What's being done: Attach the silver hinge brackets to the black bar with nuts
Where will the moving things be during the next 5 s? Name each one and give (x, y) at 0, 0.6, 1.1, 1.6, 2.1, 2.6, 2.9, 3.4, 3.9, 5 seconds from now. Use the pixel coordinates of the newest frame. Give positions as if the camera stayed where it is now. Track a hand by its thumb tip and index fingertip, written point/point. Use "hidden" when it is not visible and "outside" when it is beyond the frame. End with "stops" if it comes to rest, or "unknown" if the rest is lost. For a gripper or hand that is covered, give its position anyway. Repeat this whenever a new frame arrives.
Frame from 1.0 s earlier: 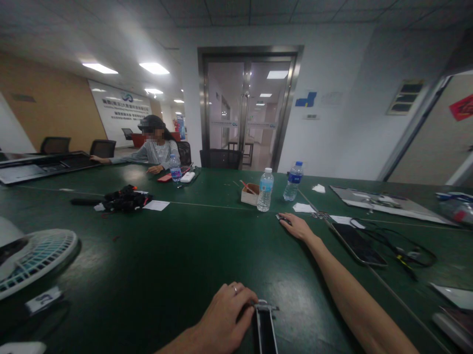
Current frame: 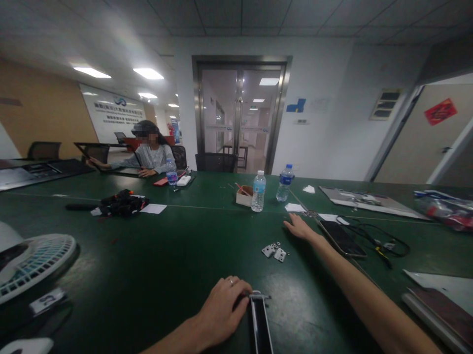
black bar with silver edges: (260, 325) (261, 326) (263, 333) (262, 336) stops
small metal washer: hidden hidden hidden hidden (288, 251) (287, 271) (272, 293) (272, 298) stops
right hand: (285, 221)/(287, 214) (292, 245)/(285, 244) (297, 252)/(292, 254) (294, 246)/(286, 247) (295, 255)/(291, 255) (290, 274)/(289, 275) (276, 300)/(274, 298) (278, 306)/(276, 303) (276, 303)/(275, 302) (274, 309)/(276, 304)

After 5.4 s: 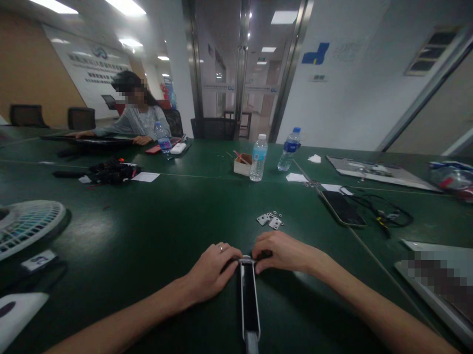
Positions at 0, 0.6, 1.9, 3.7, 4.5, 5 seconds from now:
right hand: (256, 273)/(256, 263) (254, 275)/(246, 256) unknown

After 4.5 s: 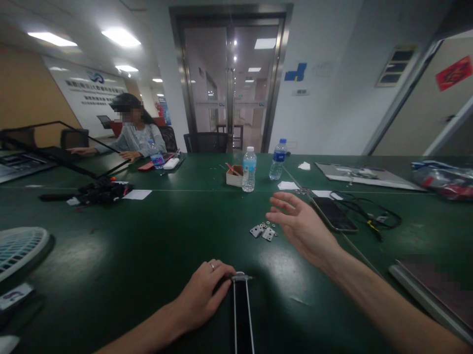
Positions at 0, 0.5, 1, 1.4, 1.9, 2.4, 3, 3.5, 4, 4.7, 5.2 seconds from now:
silver hinge bracket: (268, 234) (268, 234) (267, 234) (266, 235) (280, 221) hidden hidden hidden hidden hidden hidden
right hand: (267, 214)/(275, 197) (263, 211)/(267, 223) (255, 230)/(251, 230) (268, 230)/(262, 231) (285, 215)/(282, 216) (272, 236)/(265, 234) (273, 237)/(268, 237) (272, 236)/(270, 237) (271, 239)/(265, 237) (273, 238)/(270, 241) (271, 236)/(269, 239)

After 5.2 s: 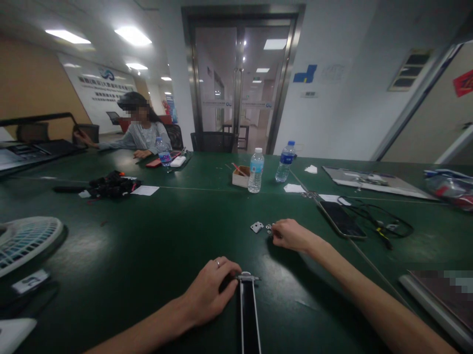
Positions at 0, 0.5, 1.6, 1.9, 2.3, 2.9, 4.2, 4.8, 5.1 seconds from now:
small metal washer: (273, 239) (232, 266) (230, 271) (231, 272) (232, 278) (233, 284) (230, 278) (232, 278) (232, 282)
left hand: (234, 281)/(243, 275) (234, 282)/(231, 266) (228, 273)/(232, 268) (229, 276)/(232, 269) (231, 282)/(232, 275) (228, 286)/(231, 281) (226, 285)/(231, 276) (227, 282)/(231, 276) (226, 287)/(228, 284)
right hand: (277, 238)/(276, 241) (232, 269)/(233, 274) (229, 273)/(226, 271) (230, 277)/(230, 275) (231, 283)/(231, 281) (231, 296)/(230, 292) (227, 286)/(228, 288) (230, 284)/(229, 286) (233, 290)/(231, 294)

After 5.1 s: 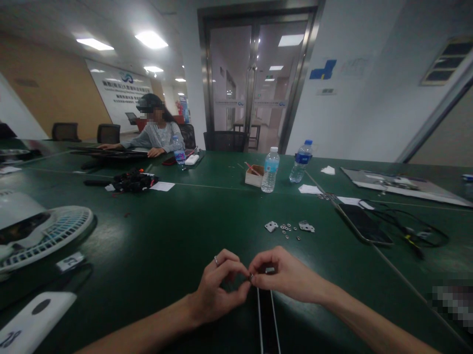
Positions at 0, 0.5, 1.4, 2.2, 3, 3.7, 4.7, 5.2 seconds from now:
small metal washer: (251, 276) (269, 267) (277, 276) (274, 276) (271, 275) (273, 275) hidden hidden
left hand: (244, 280)/(247, 277) (241, 270)/(246, 268) (249, 277)/(247, 276) (251, 278)/(248, 275) (250, 279)/(249, 276) (247, 278)/(250, 278) (258, 296)/(262, 302) (258, 297)/(263, 303)
right hand: (252, 283)/(249, 287) (271, 273)/(265, 272) (282, 281)/(278, 282) (279, 281)/(274, 279) (275, 282)/(268, 277) (281, 277)/(273, 273) (292, 238)/(291, 243) (288, 237)/(285, 236)

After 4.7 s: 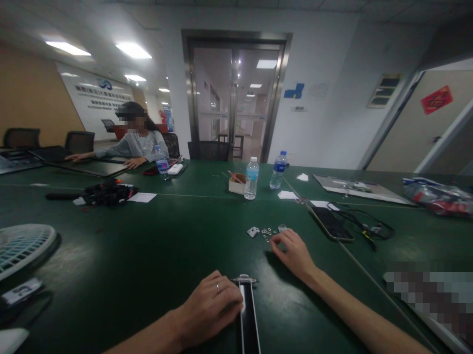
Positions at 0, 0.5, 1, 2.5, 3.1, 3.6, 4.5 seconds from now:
small metal nut: hidden (267, 241) (264, 244) (259, 281) (255, 281) stops
left hand: (239, 301)/(243, 307) (239, 302)/(244, 308) (238, 302)/(244, 306) (231, 282)/(235, 284) stops
right hand: (272, 242)/(271, 247) (269, 242)/(267, 241) (269, 247)/(270, 249) (262, 289)/(257, 284) (257, 290)/(255, 284) (261, 287)/(257, 283) (256, 288)/(256, 284)

